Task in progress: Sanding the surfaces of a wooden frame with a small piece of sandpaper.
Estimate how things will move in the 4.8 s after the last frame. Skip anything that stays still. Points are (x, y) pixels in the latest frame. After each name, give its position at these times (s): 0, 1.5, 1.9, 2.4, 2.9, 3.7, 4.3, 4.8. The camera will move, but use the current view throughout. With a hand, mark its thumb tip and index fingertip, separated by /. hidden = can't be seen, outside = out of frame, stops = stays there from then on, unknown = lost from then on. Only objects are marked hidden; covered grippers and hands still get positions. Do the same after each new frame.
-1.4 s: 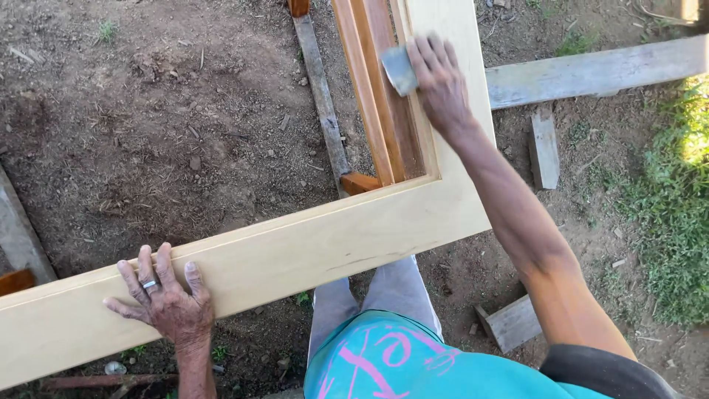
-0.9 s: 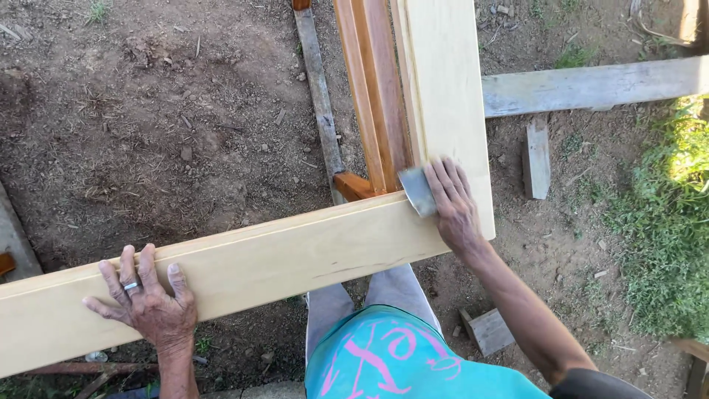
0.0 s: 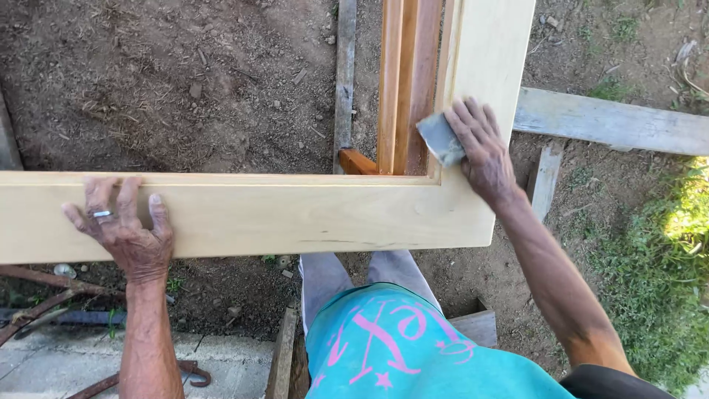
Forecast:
small grey piece of sandpaper: (442, 139) (266, 179) (322, 177) (207, 177) (345, 184) (242, 185) (224, 184) (358, 194)
left hand: (155, 197)/(138, 184) (161, 208)/(103, 216) (165, 208)/(109, 216) (147, 221)/(104, 218) (146, 221)/(104, 220) (127, 262)/(87, 288) (157, 268)/(128, 284) (157, 263)/(112, 277)
right hand: (459, 140)/(450, 108) (273, 191)/(281, 178) (326, 192)/(338, 178) (214, 191)/(225, 173) (348, 195)/(359, 183) (249, 197)/(244, 180) (229, 199)/(232, 182) (360, 206)/(361, 188)

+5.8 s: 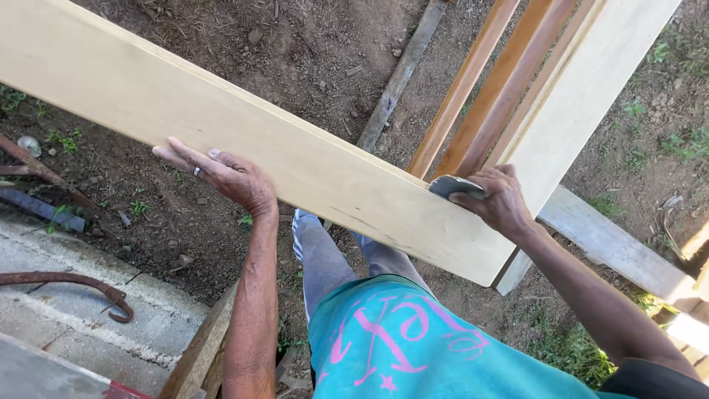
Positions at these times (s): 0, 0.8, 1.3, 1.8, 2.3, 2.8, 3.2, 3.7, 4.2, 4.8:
small grey piece of sandpaper: (456, 188) (437, 184) (302, 100) (372, 130) (321, 104) (371, 137) (287, 86) (393, 145) (229, 57) (446, 178)
left hand: (213, 158)/(164, 141) (205, 151)/(157, 138) (209, 146)/(160, 133) (209, 143)/(161, 128) (213, 142)/(166, 126) (214, 143)/(165, 128) (217, 143)/(167, 126) (222, 145)/(170, 127) (214, 143)/(165, 128) (209, 151)/(159, 131)
right hand: (453, 200)/(456, 189) (433, 196)/(441, 185) (302, 117)/(318, 111) (373, 153)/(373, 137) (324, 123)/(318, 106) (374, 151)/(374, 145) (289, 108)/(288, 97) (393, 157)/(386, 141) (230, 76)/(231, 65) (441, 191)/(441, 173)

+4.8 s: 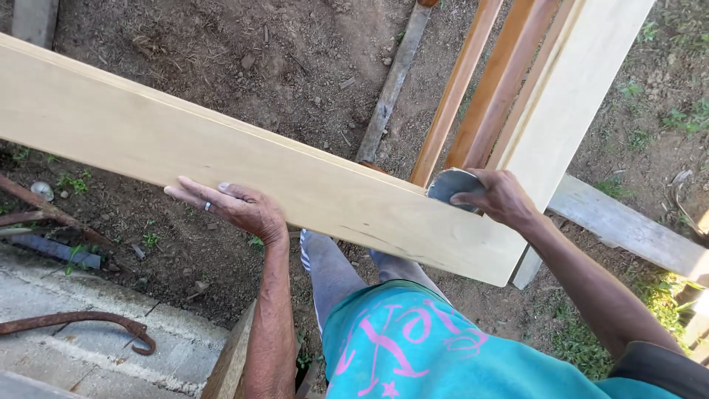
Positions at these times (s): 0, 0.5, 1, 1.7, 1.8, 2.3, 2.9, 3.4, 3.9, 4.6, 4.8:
small grey piece of sandpaper: (454, 190) (325, 143) (448, 182) (519, 175) (566, 180) (547, 205) (558, 218) (510, 225) (535, 183) (538, 162) (552, 134)
left hand: (223, 189)/(175, 177) (215, 182)/(173, 179) (208, 180)/(168, 172) (356, 168)/(341, 129) (421, 202)/(426, 166) (471, 202)/(475, 181) (274, 76)/(267, 72) (374, 195)/(369, 143) (295, 109)/(268, 95) stops
right hand: (451, 203)/(449, 185) (332, 155)/(337, 139) (449, 192)/(452, 179) (513, 183)/(520, 173) (548, 179)/(565, 169) (529, 197)/(539, 198) (541, 209)/(561, 213) (493, 222)/(515, 218) (523, 183)/(538, 189) (528, 163)/(533, 171) (538, 137)/(545, 145)

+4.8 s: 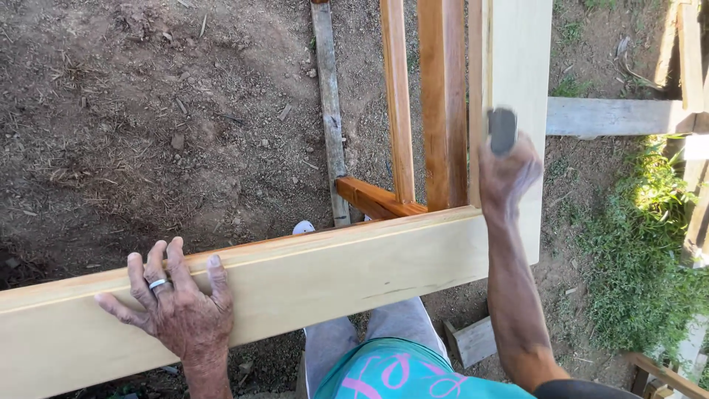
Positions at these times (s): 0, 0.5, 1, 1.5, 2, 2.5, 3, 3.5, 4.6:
small grey piece of sandpaper: (502, 131) (495, 116) (501, 12) (492, 159) (510, 34) (506, 139) (508, 177) (502, 201) (506, 189)
left hand: (218, 258)/(179, 249) (218, 262)/(180, 252) (218, 258)/(180, 246) (213, 258)/(178, 249) (213, 260)/(180, 253) (206, 255)/(177, 251) (197, 275)/(175, 265) (192, 280)/(175, 270) (207, 283)/(186, 272)
right hand: (489, 138)/(499, 146) (485, 123)/(494, 130) (489, 37)/(494, 44) (487, 163)/(492, 171) (495, 48)/(499, 64) (490, 141)/(496, 143) (496, 179)/(501, 170) (491, 193)/(500, 197) (502, 188)/(514, 197)

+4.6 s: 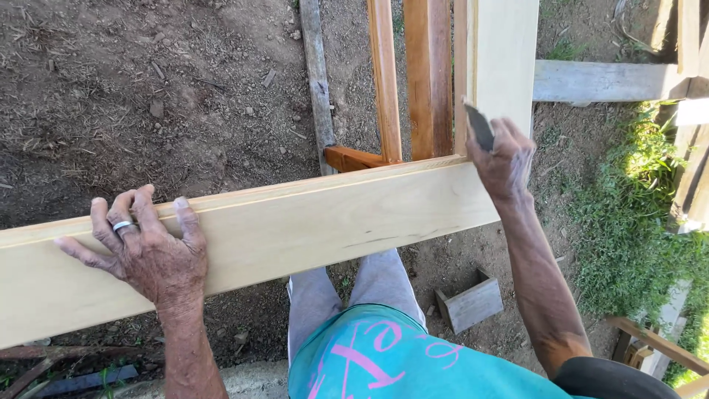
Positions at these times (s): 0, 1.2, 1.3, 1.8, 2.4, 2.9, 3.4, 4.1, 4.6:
small grey piece of sandpaper: (479, 127) (494, 126) (518, 113) (496, 141) (498, 143) (502, 135) (503, 130) (480, 175) (459, 202)
left hand: (177, 220)/(156, 211) (174, 198)/(148, 199) (169, 214)/(148, 212) (175, 205)/(153, 204) (175, 194)/(152, 197) (176, 219)/(158, 212) (175, 217)/(156, 211) (188, 204)/(153, 192) (434, 226)/(451, 183)
right hand: (474, 127)/(486, 136) (471, 132)/(475, 135) (496, 117)/(498, 123) (473, 156)/(485, 156) (473, 156)/(478, 161) (478, 148)/(482, 156) (477, 145)/(483, 156) (459, 190)/(463, 196) (453, 220)/(458, 224)

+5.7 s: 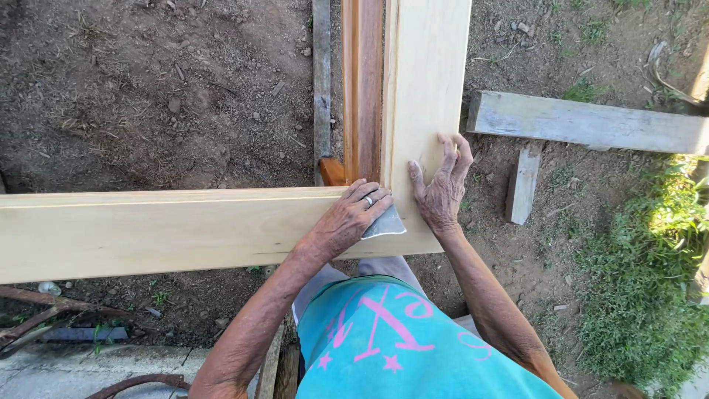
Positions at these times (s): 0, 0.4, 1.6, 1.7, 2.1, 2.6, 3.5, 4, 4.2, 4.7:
small grey piece of sandpaper: (382, 219) (380, 215) (397, 220) (395, 219) (389, 185) (414, 181) (407, 135) (416, 136) (416, 133) (421, 143)
left hand: (374, 214)/(390, 196) (374, 215)/(389, 194) (386, 216)/(395, 193) (385, 217)/(393, 194) (373, 190)/(377, 172) (387, 191)/(390, 176) (289, 144)/(268, 138) stops
right hand: (412, 162)/(446, 136) (412, 162)/(446, 132) (414, 160)/(447, 131) (415, 160)/(448, 131) (412, 176)/(463, 126) (411, 182)/(390, 167) (425, 157)/(391, 167) (435, 159)/(399, 165) stops

